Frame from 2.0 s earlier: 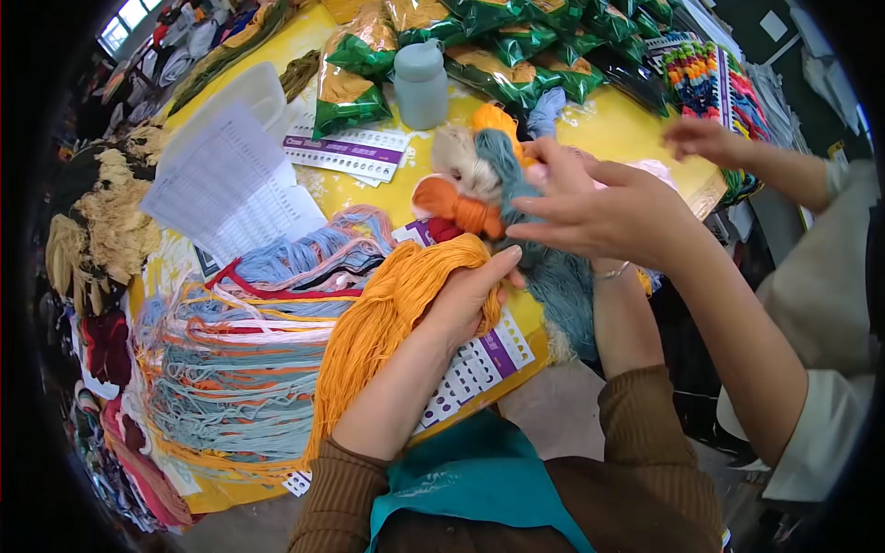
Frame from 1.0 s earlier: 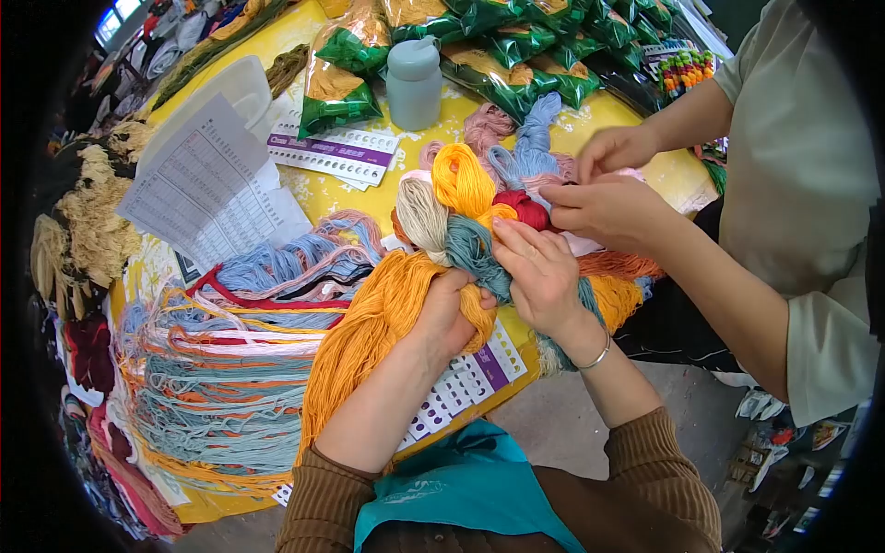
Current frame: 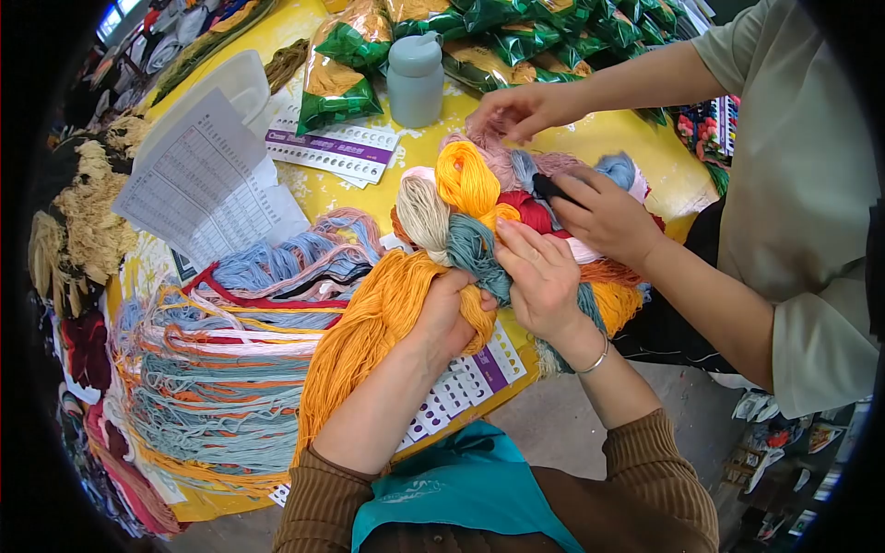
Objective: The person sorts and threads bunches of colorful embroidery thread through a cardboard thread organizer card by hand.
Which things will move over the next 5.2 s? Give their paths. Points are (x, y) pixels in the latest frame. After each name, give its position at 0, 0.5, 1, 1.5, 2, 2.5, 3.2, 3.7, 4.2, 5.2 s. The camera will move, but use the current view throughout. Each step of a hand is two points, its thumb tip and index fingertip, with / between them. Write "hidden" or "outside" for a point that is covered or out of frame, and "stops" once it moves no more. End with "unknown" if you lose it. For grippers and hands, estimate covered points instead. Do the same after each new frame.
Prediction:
large orange thread skein: (387, 296) (383, 297) (381, 298) (380, 297) (380, 300) (380, 304) (382, 330) outside outside (282, 550)
bunch of teal and multicolored thread skeins: (484, 253) (484, 249) (501, 251) (492, 248) (515, 239) (566, 219) (558, 234) (553, 227) (553, 261) (553, 261)
left hand: (475, 274)/(483, 256) (476, 274)/(480, 257) (480, 273)/(482, 262) (477, 275)/(485, 259) (483, 267)/(495, 260) (482, 271)/(482, 225) (506, 286)/(527, 243) unknown
right hand: (517, 270)/(502, 246) (521, 269)/(505, 239) (505, 200)/(491, 176) (494, 276)/(509, 209) (502, 278)/(506, 190) (561, 154)/(552, 145) (526, 165)/(539, 137) (526, 159)/(540, 126) (406, 375)/(381, 344) (287, 536)/(287, 534)

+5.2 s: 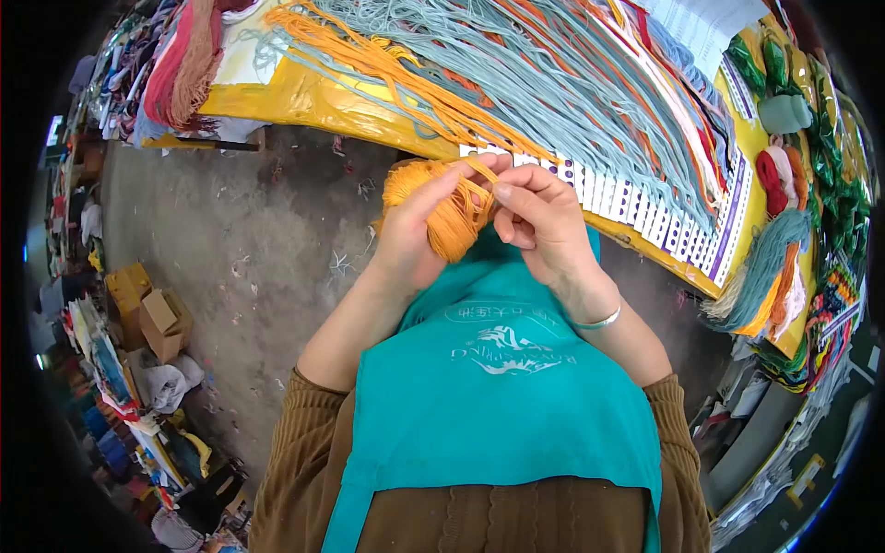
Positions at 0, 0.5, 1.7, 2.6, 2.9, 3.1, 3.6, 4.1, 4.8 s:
large orange thread skein: (431, 200) (437, 182) (454, 185) (454, 186) (454, 187) (455, 186) (455, 184) (402, 199) (228, 257)
thin bunch of orange strands: hidden hidden hidden hidden hidden hidden hidden (539, 220) (737, 340)
left hand: (449, 170)/(494, 155) (495, 181)/(500, 148) (509, 191)/(517, 153) (498, 197)/(513, 165) (495, 176)/(520, 159) (496, 174)/(521, 159) (497, 176)/(519, 159) (347, 140)/(341, 162) (137, 251)/(141, 231)
right hand: (502, 189)/(498, 187) (520, 187)/(522, 187) (512, 189)/(511, 176) (528, 188)/(529, 185) (522, 188)/(519, 182) (520, 187)/(514, 186) (523, 191)/(524, 193) (606, 229)/(595, 235) (797, 328)/(799, 316)

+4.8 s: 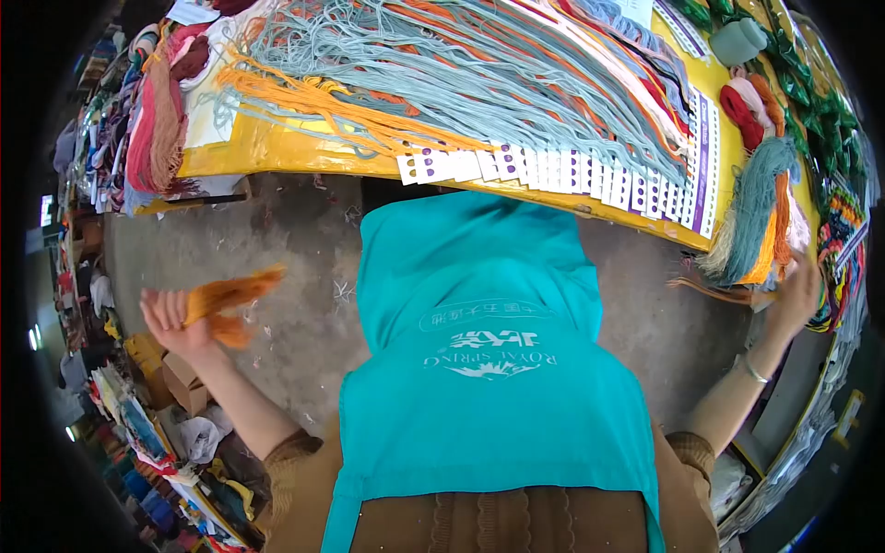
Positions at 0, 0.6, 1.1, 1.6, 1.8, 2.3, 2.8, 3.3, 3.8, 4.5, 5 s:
large orange thread skein: (221, 300) (411, 204) (426, 181) (431, 173) (430, 171) (429, 162) (436, 161) (433, 157) (441, 173) (260, 145) (396, 190)
thin bunch of orange strands: (740, 290) (511, 208) (538, 143) (546, 144) (544, 146) (537, 151) (518, 155) (519, 136) (494, 133) (382, 79) (382, 79)
left hand: (142, 306)/(142, 289) (487, 197)/(485, 201) (503, 154)/(505, 153) (521, 158)/(514, 153) (514, 153)/(514, 148) (493, 148)/(495, 153) (507, 147)/(521, 166) (508, 143)/(514, 167) (480, 120)/(480, 141) (288, 113)/(294, 90) (442, 179)/(464, 155)
right hand: (802, 263)/(802, 250) (504, 223)/(490, 182) (537, 143)/(535, 141) (540, 144)/(541, 142) (535, 147)/(537, 144) (526, 149)/(528, 143) (515, 150)/(521, 136) (514, 133)/(520, 130) (518, 132)/(520, 127) (524, 176)/(521, 130) (506, 186)/(495, 137)

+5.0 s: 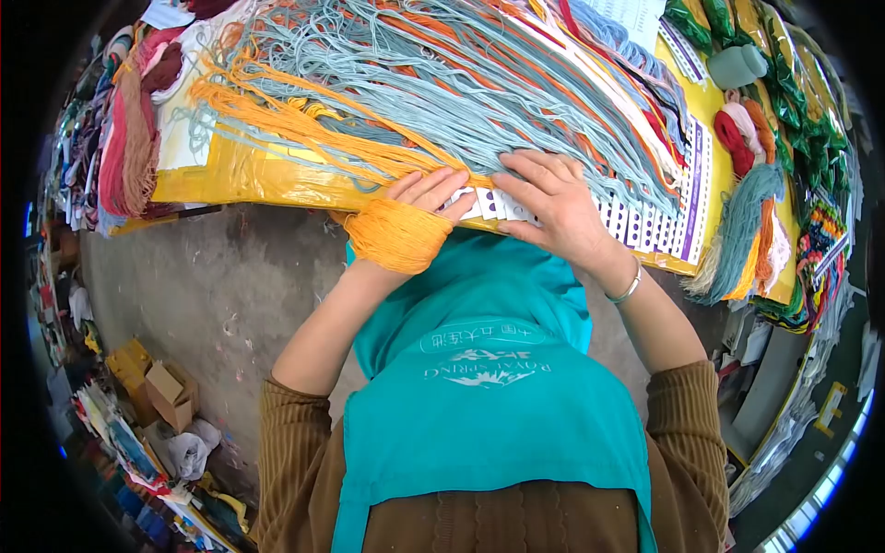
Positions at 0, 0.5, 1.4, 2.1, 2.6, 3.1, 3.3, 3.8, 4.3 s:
large orange thread skein: (397, 232) (368, 214) (410, 247) (403, 261) (406, 249) (397, 234) stops
left hand: (444, 219)/(469, 196) (421, 209)/(447, 191) (458, 248)/(491, 209) (380, 205)/(444, 172) (434, 211)/(472, 184) (451, 223)/(451, 172) (468, 227)/(456, 171) stops
right hand: (510, 227)/(503, 180) (496, 222)/(492, 168) (504, 216)/(506, 173) (474, 232)/(469, 210) (492, 223)/(491, 218) (504, 213)/(499, 215) (492, 221)/(488, 223) (496, 219)/(494, 220) (497, 218)/(497, 220)

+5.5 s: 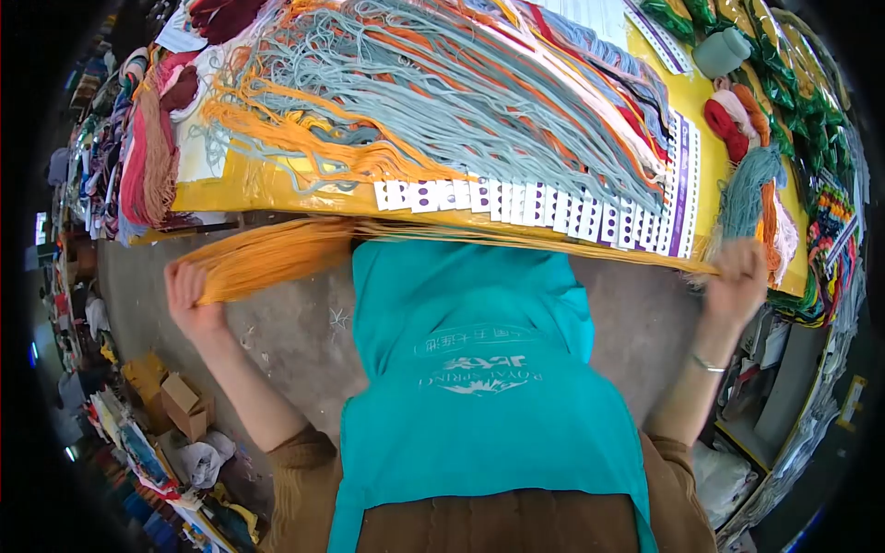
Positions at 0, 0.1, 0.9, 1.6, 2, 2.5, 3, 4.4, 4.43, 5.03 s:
large orange thread skein: (256, 260) (240, 275) (401, 238) (418, 204) (417, 199) (413, 188) (419, 192) (333, 225) (344, 229) (382, 239)
thin bunch of orange strands: (581, 249) (632, 260) (496, 239) (520, 181) (522, 185) (524, 189) (490, 174) (372, 129) stops
left hand: (168, 265)/(170, 287) (149, 299)/(155, 317) (479, 231)/(477, 238) (503, 194)/(497, 185) (494, 187)/(489, 179) (473, 182)/(474, 190) (492, 184)/(492, 207) (308, 188)/(366, 152) (319, 189)/(377, 155) (394, 216)/(439, 189)
right hand: (759, 243)/(753, 264) (797, 277)/(791, 293) (494, 255)/(480, 208) (517, 181)/(516, 178) (513, 183)/(516, 178) (505, 188)/(508, 180) (497, 175)/(510, 174) (468, 190)/(465, 180) (454, 197)/(451, 188) (430, 226)/(428, 226)

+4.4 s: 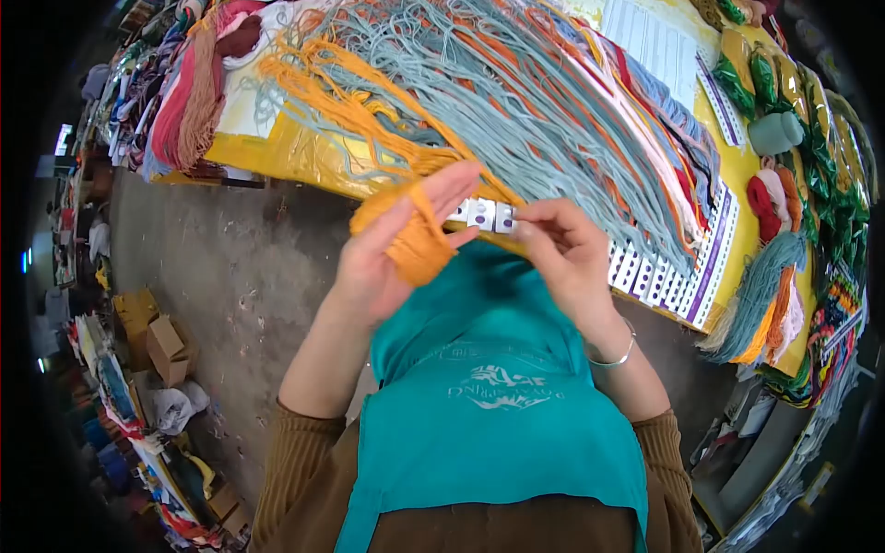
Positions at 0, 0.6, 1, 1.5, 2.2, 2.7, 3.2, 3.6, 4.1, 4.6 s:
large orange thread skein: (412, 235) (444, 252) (430, 238) (437, 233) stops
left hand: (400, 190)/(458, 166) (465, 233)/(508, 214) (489, 241)/(497, 202) (481, 230)/(499, 200) (495, 231)/(500, 197) (495, 232)/(498, 199) (497, 232)/(500, 198) (496, 228)/(502, 197) (497, 229)/(500, 197) (495, 235)/(504, 213)
right hand: (523, 227)/(521, 217) (493, 250)/(490, 249) (507, 246)/(508, 244) (524, 238)/(524, 238) (516, 242)/(513, 242) (520, 236)/(520, 236) (518, 230)/(518, 232) (522, 226)/(519, 229) (521, 228)/(518, 231) (522, 234)/(522, 229)

